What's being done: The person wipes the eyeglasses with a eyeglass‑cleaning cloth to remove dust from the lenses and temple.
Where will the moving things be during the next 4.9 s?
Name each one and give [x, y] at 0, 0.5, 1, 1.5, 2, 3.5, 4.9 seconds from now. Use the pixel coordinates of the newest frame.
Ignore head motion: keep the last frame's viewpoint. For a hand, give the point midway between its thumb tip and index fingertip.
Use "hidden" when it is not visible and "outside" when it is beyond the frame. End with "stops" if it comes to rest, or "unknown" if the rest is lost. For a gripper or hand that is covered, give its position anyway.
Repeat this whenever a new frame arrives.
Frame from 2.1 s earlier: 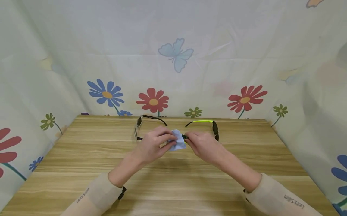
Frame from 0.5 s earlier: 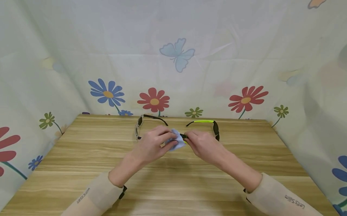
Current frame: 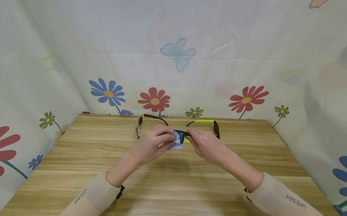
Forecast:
black sunglasses with green temples: [169, 136] [170, 135] [169, 137] [169, 137] [170, 137] [175, 133] [174, 133]
light blue cleaning cloth: [175, 140] [171, 137] [175, 137] [180, 141] [179, 142] [168, 134] [167, 134]
left hand: [178, 142] [174, 138] [177, 137] [182, 142] [182, 144] [170, 135] [170, 135]
right hand: [188, 137] [190, 137] [189, 140] [189, 140] [189, 140] [197, 135] [196, 134]

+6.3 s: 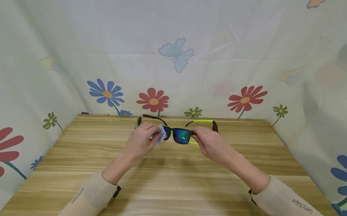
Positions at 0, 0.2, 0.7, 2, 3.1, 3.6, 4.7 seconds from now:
black sunglasses with green temples: [172, 134] [171, 135] [170, 137] [172, 147] [174, 143] stops
light blue cleaning cloth: [162, 134] [163, 134] [166, 135] [168, 149] [171, 151] stops
left hand: [165, 133] [166, 134] [169, 134] [172, 145] [172, 147] [173, 148] [173, 150]
right hand: [194, 136] [193, 137] [191, 139] [192, 145] [193, 133] [194, 137] [192, 143]

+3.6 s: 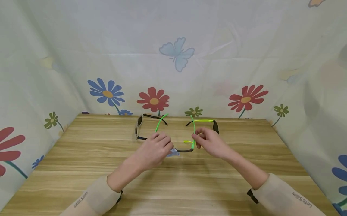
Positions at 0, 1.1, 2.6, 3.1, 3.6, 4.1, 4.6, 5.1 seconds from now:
black sunglasses with green temples: [176, 144] [175, 143] [168, 140] [165, 140] stops
light blue cleaning cloth: [172, 152] [173, 152] [177, 146] [178, 145] [178, 147] [176, 145] [178, 146] [178, 147]
left hand: [173, 148] [174, 149] [179, 147] [182, 145] [183, 144] [178, 143] [182, 146] [182, 145]
right hand: [195, 136] [193, 142] [188, 142] [186, 142] [185, 143] [184, 145] stops

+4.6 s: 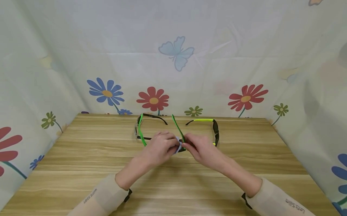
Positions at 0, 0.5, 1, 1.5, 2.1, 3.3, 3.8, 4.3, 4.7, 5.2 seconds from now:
black sunglasses with green temples: [164, 141] [165, 141] [165, 141] [164, 141] [167, 141] [174, 141] stops
light blue cleaning cloth: [178, 146] [178, 147] [176, 146] [176, 148] [177, 145] [170, 144] [167, 143] [168, 145] stops
left hand: [182, 146] [182, 145] [178, 147] [181, 148] [180, 146] [170, 144] [165, 143] [168, 144] [168, 144] [166, 146]
right hand: [184, 144] [184, 146] [186, 144] [185, 144] [187, 144] [194, 141] [193, 142] stops

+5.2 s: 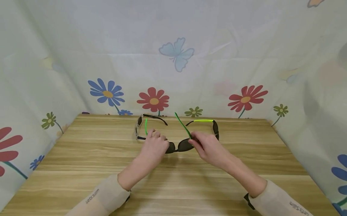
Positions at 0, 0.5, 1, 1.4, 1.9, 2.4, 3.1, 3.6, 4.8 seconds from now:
black sunglasses with green temples: [172, 143] [172, 143] [173, 143] [175, 144] [178, 143] [181, 142] [182, 142] [180, 142] [183, 143]
light blue cleaning cloth: [169, 146] [170, 148] [168, 150] [170, 150] [173, 154] [173, 154] [175, 153] [175, 152] [179, 154]
left hand: [166, 146] [170, 146] [168, 149] [168, 148] [175, 149] [176, 148] [176, 149] [176, 150] [180, 151]
right hand: [191, 141] [191, 142] [191, 141] [193, 140] [196, 138] [201, 137] [201, 133] [198, 130] [190, 150]

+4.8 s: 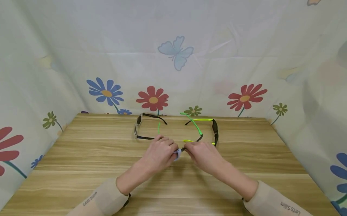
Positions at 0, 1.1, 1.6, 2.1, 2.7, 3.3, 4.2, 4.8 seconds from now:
black sunglasses with green temples: [182, 143] [185, 148] [184, 149] [184, 149] [185, 153] [185, 155] [189, 159] [186, 159]
light blue cleaning cloth: [178, 154] [172, 160] [170, 163] [168, 161] [171, 166] [171, 169] [160, 162] [174, 178]
left hand: [179, 151] [177, 157] [176, 161] [173, 159] [173, 161] [173, 164] [164, 160] [179, 173]
right hand: [189, 150] [191, 148] [190, 150] [192, 151] [197, 157] [197, 158] [201, 161] [197, 161]

